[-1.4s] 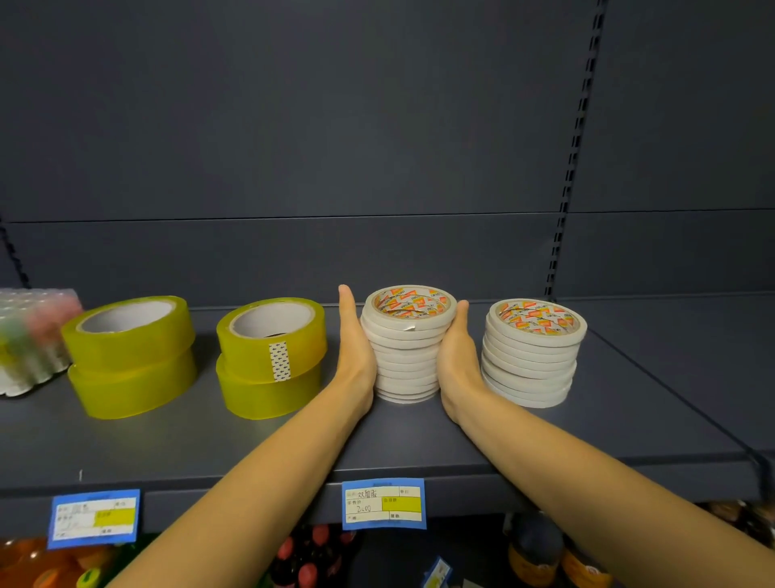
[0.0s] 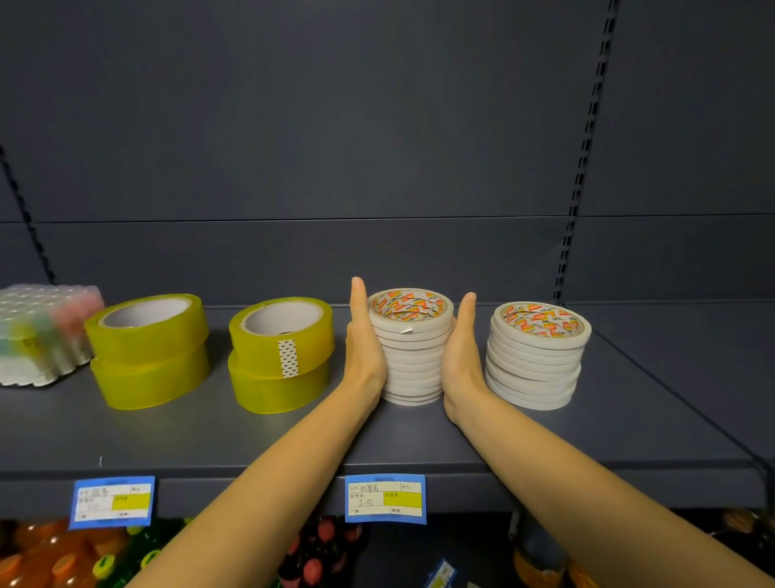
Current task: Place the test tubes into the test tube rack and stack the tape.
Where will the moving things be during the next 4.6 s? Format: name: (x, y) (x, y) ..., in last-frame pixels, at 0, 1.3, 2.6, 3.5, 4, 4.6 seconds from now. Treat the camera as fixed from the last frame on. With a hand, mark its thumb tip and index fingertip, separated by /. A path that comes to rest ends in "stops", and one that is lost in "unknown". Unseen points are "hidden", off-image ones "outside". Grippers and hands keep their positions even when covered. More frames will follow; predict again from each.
stack of white tape rolls: (412, 347) (410, 351) (429, 346) stops
left hand: (358, 278)/(417, 301) (354, 281)/(410, 303) (209, 302)/(231, 301) (220, 301)/(270, 314) (224, 311)/(264, 319) (74, 298)/(118, 313)
right hand: (465, 295)/(415, 310) (464, 293)/(416, 308) (314, 294)/(310, 252) (343, 308)/(331, 327) (340, 311)/(333, 318) (189, 296)/(212, 301)

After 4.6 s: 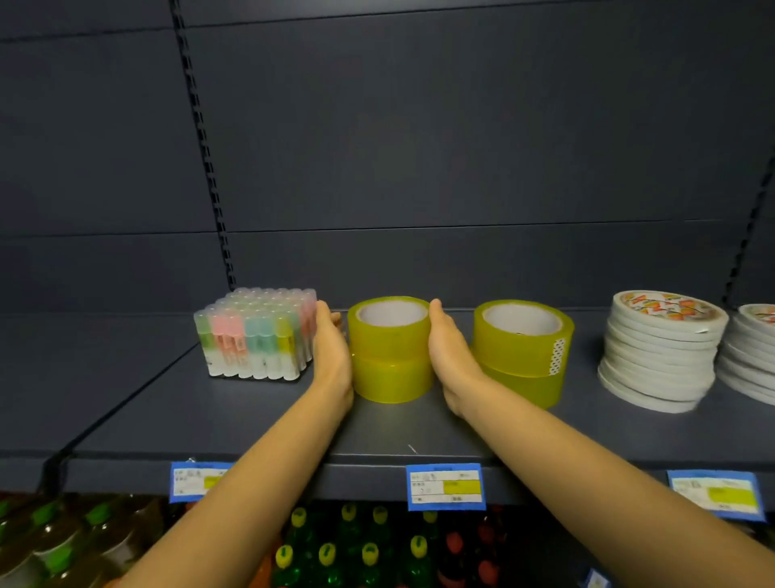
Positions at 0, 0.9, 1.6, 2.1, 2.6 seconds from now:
stack of two yellow tape rolls: (390, 348) (399, 360) (408, 354) stops
rack of colorful tubes: (257, 333) (257, 333) (257, 333) (264, 338) (252, 353)
left hand: (324, 299)/(357, 314) (339, 305)/(371, 318) (165, 281)/(189, 284) (194, 303)/(245, 317) (170, 313)/(232, 326)
right hand: (434, 298)/(428, 303) (456, 318)/(437, 332) (295, 289)/(300, 272) (302, 304)/(291, 317) (289, 320)/(274, 329)

